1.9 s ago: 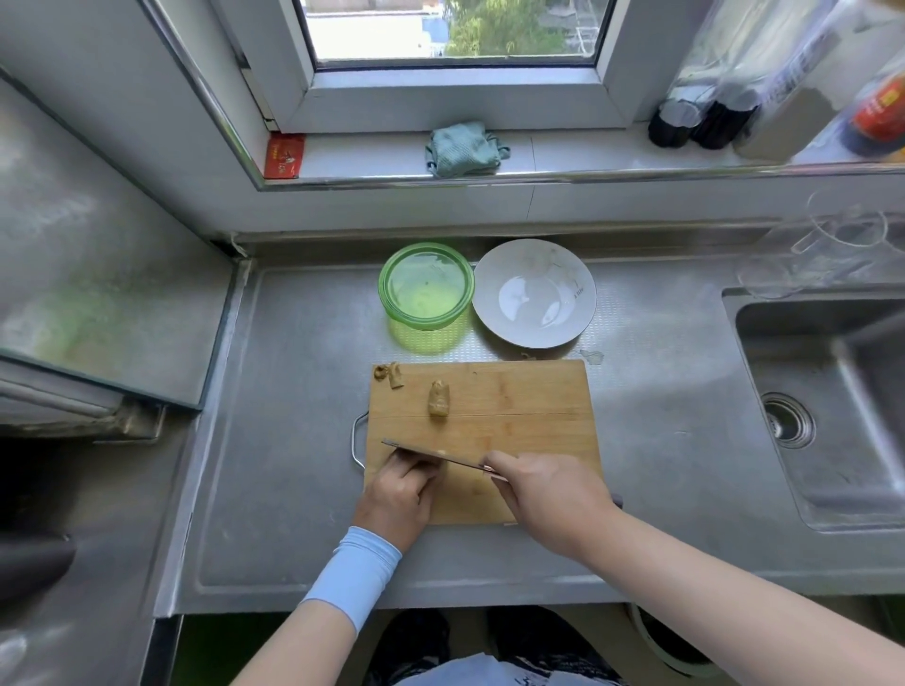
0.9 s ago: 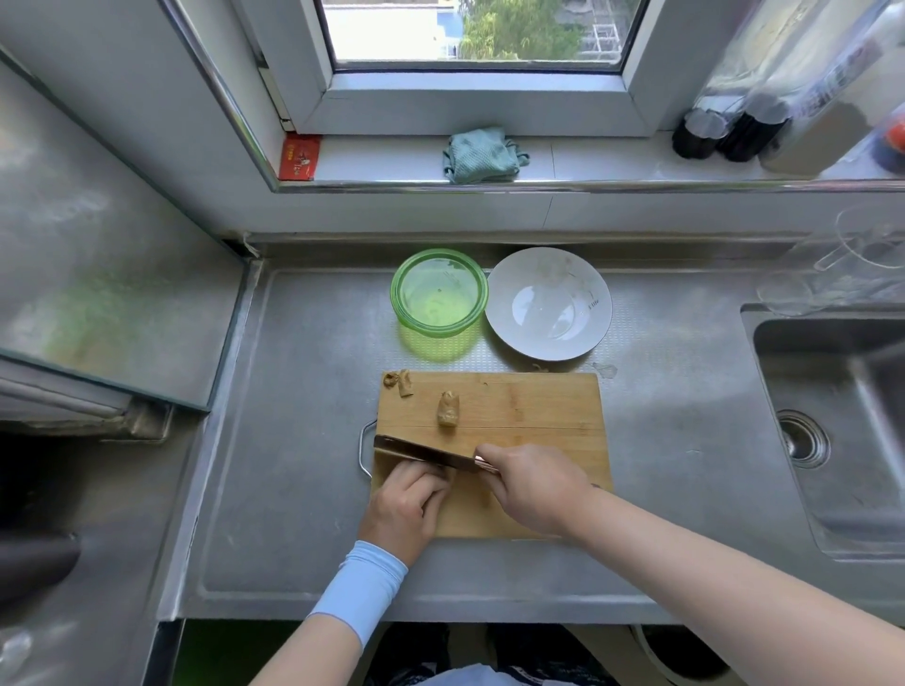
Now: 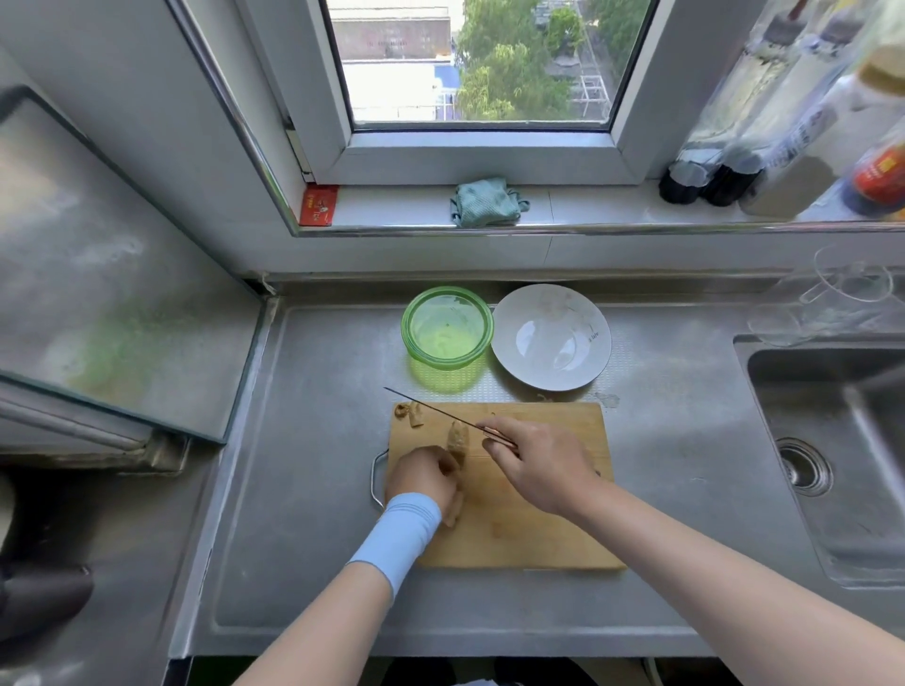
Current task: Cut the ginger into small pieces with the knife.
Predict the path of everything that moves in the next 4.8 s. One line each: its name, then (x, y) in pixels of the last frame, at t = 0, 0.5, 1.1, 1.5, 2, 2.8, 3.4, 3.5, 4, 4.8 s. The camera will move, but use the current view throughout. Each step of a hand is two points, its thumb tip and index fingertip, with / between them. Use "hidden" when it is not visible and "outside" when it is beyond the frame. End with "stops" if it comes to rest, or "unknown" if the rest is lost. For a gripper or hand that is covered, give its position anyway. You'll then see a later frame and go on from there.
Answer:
steel cleaver with dark handle: (461, 420) (458, 423) (474, 443) (476, 473) (475, 469) (469, 482) (469, 484) (466, 486) (463, 521) (473, 527)
slender ginger chunk: (454, 509) (454, 509) (453, 511) (458, 521) (450, 522) (452, 526) (453, 529) (454, 524) hidden hidden
small ginger end scrap: (447, 465) (432, 447) (415, 427) stops
left hand: (448, 469)/(457, 467) (409, 429)/(409, 422) (472, 515)/(447, 505) (433, 522)/(462, 512) (457, 539)/(447, 514) (448, 535)/(462, 514) (444, 531)/(445, 515) (451, 524)/(448, 519) (443, 525)/(455, 518) (441, 522)/(458, 513)
right hand: (489, 436)/(477, 421) (483, 443)/(474, 427) (504, 466)/(494, 455) (507, 492)/(504, 490) (505, 489)/(504, 492) (497, 503)/(497, 503) (498, 504)/(493, 501) (495, 507)/(492, 501) (495, 543)/(487, 526) (508, 557)/(502, 553)

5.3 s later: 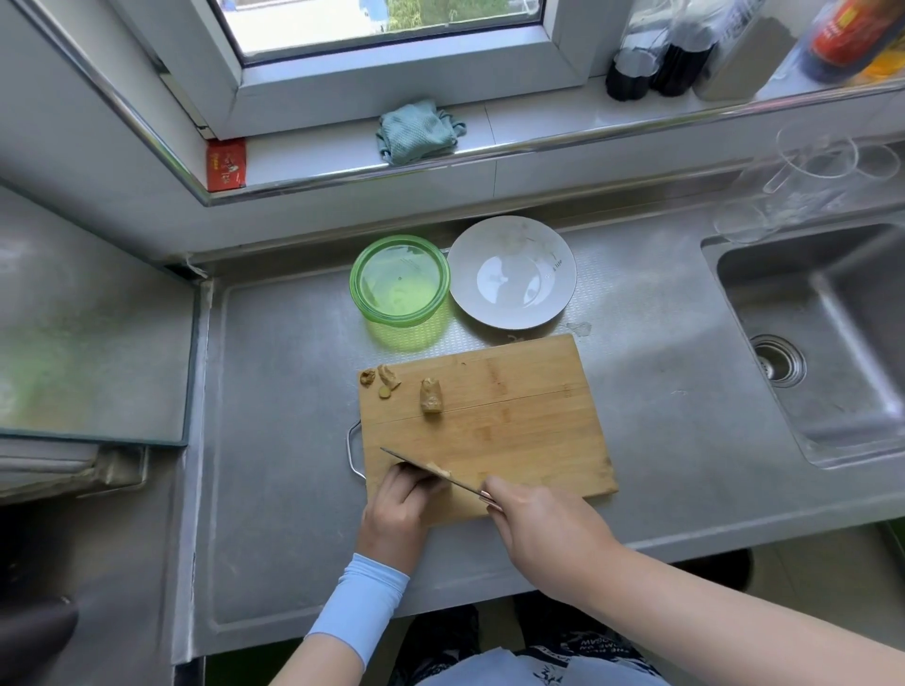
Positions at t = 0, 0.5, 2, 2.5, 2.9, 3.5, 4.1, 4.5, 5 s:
steel cleaver with dark handle: (452, 480) (449, 476) (449, 390) (465, 365) (471, 367) (496, 368) (501, 381) stops
slender ginger chunk: hidden hidden (431, 483) (431, 483) (431, 483) (431, 483) (431, 483) (431, 483) (408, 434)
thick ginger chunk: (431, 396) (431, 396) (431, 396) (431, 396) (431, 396) (435, 391) (448, 421) (464, 422) (452, 428)
pale ginger offcut: hidden hidden (442, 455) (380, 403) (361, 385) hidden hidden hidden hidden
left hand: (426, 482)/(437, 474) (429, 475)/(436, 476) (421, 450)/(434, 446) (382, 404)/(385, 401) (365, 388)/(357, 389) (432, 411)/(444, 388) (438, 433)/(441, 410) (453, 433)/(450, 414) (412, 433)/(408, 426)
right hand: (492, 501)/(497, 507) (488, 497)/(493, 499) (477, 412)/(481, 430) (496, 394)/(497, 404) (495, 395)/(494, 399) (519, 408)/(519, 370) (534, 430)/(517, 396) (458, 437)/(448, 405) (457, 440)/(437, 424)

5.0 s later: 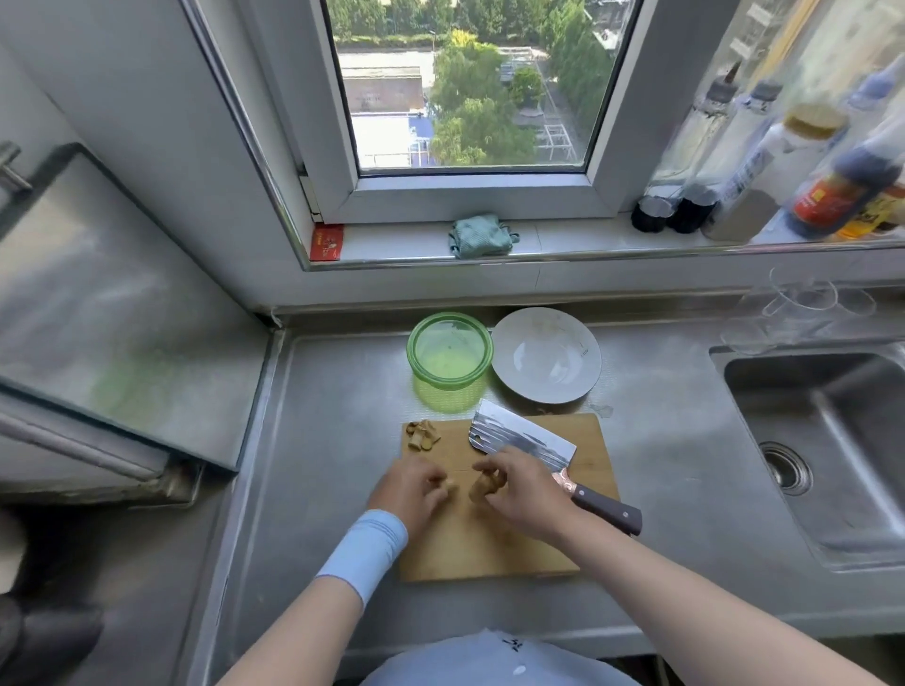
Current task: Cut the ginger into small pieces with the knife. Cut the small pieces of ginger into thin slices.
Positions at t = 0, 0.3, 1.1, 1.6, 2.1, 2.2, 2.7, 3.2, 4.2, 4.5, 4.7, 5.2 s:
steel cleaver with dark handle: (532, 444) (532, 444) (532, 444) (530, 448) (529, 456) (531, 458) (519, 456) (534, 444) (522, 459) (536, 464) (549, 462) (509, 491)
slender ginger chunk: (444, 487) (431, 465) (430, 468) (430, 468) (430, 468) (430, 468) (432, 466) (448, 442) (450, 435) stops
thick ginger chunk: (488, 484) (479, 490) (490, 511) (494, 513) (492, 515) (493, 513) (495, 528) (495, 528) (512, 522) (490, 512) (476, 505) (472, 504)
left hand: (450, 484)/(446, 477) (434, 473)/(431, 458) (491, 528)/(485, 511) (500, 517)/(484, 521) (498, 534)/(491, 511) (499, 535)/(494, 515) (429, 481)/(432, 460) (434, 442)/(443, 435) (476, 526)/(516, 525) (488, 531)/(486, 528) (486, 524)/(474, 509) (471, 524)/(473, 511)
right hand: (492, 495)/(474, 478) (488, 503)/(470, 474) (508, 516)/(497, 499) (568, 489)/(551, 463) (568, 509)/(551, 471) (570, 510)/(551, 475) (542, 491)/(537, 475) (453, 445)/(455, 439) (547, 494)/(556, 466) (570, 522)/(560, 465) (588, 516)/(576, 462) (534, 510)/(515, 487)

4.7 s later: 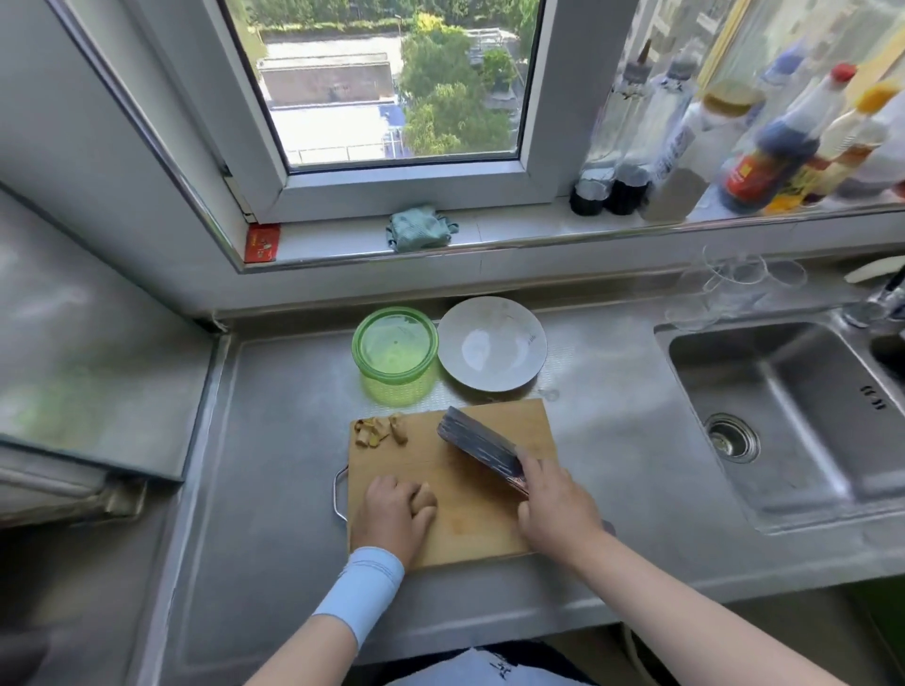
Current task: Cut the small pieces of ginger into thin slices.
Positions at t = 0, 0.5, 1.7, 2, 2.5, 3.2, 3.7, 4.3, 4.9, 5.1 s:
steel cleaver with dark handle: (491, 450) (449, 482) (443, 476) (453, 477) stops
left hand: (432, 515)/(420, 502) (416, 517)/(417, 504) (422, 509)/(422, 500) (449, 507)/(451, 503) (446, 501)/(449, 501) (444, 500)/(444, 500) (446, 494)/(447, 502) (443, 497)/(446, 501) (440, 513)/(447, 503) (439, 514)/(445, 503)
right hand: (528, 500)/(517, 448) (472, 499)/(456, 478) (473, 490)/(457, 475) (486, 492)/(468, 474) (484, 501)/(471, 481) (491, 506)/(474, 485) (491, 502)/(479, 488) (493, 498)/(485, 493) stops

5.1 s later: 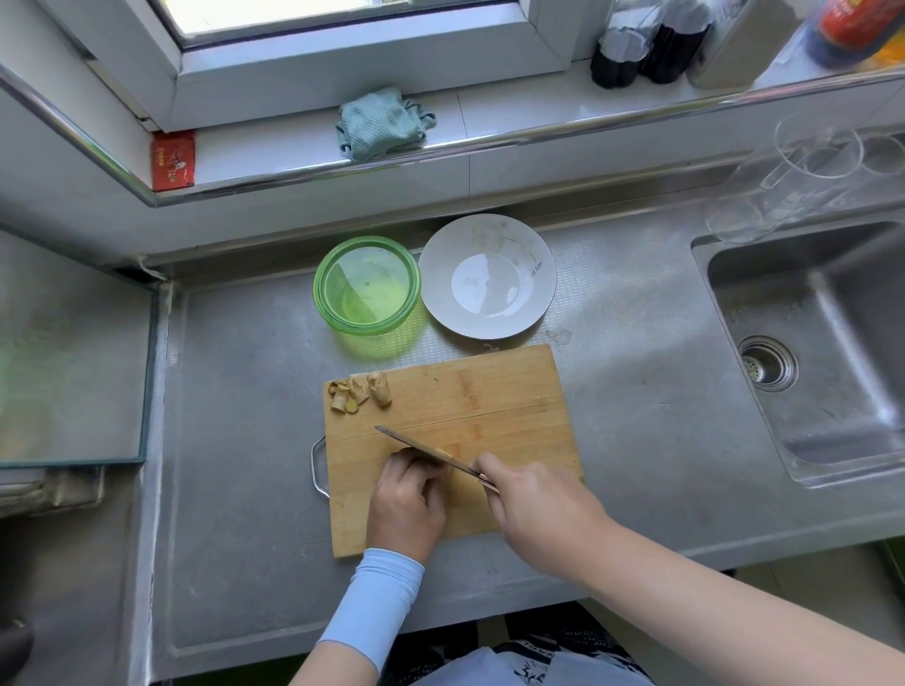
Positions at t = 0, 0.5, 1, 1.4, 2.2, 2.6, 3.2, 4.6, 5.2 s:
right hand: (494, 483)/(482, 473) (490, 476)/(482, 471) (479, 476)/(469, 465) (502, 493)/(489, 478) (505, 484)/(501, 481) (499, 482)/(495, 477) (486, 483)/(479, 470) (502, 484)/(500, 480) (485, 479)/(485, 472)

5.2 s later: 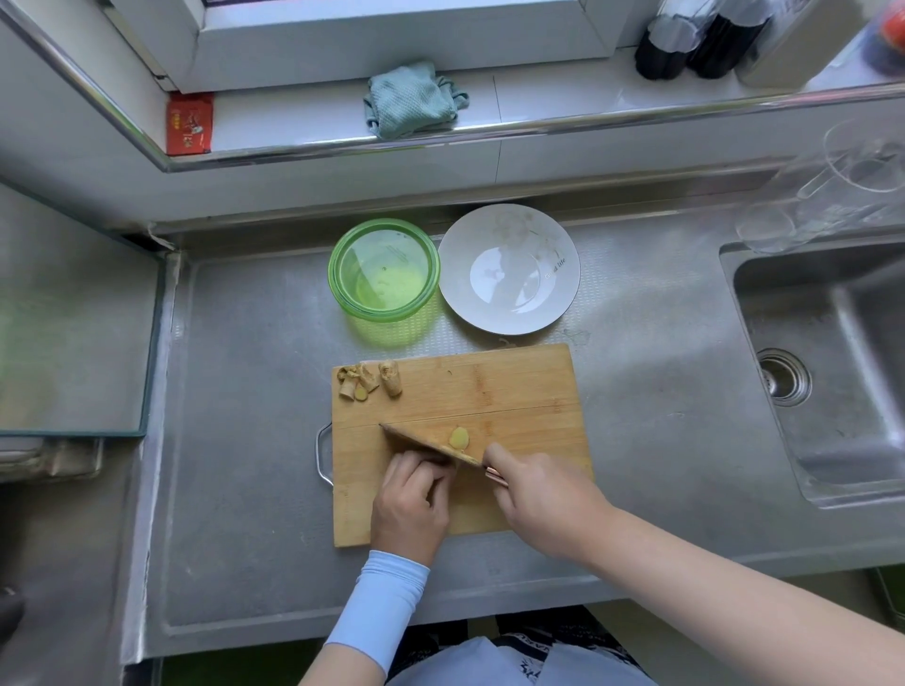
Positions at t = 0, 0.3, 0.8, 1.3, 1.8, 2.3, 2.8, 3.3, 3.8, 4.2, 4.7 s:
steel cleaver with dark handle: (450, 451) (461, 465) (468, 469) (463, 462) (454, 451) (467, 469) (469, 469) (467, 468) (448, 456) (456, 463) (473, 472)
right hand: (496, 480)/(497, 472) (515, 497)/(515, 493) (521, 497)/(521, 495) (518, 490)/(518, 488) (504, 480)/(502, 471) (521, 501)/(521, 496) (522, 498)/(526, 496) (522, 494)/(529, 496) (500, 483)/(497, 474) (507, 493)/(514, 490) (526, 500)/(532, 499)

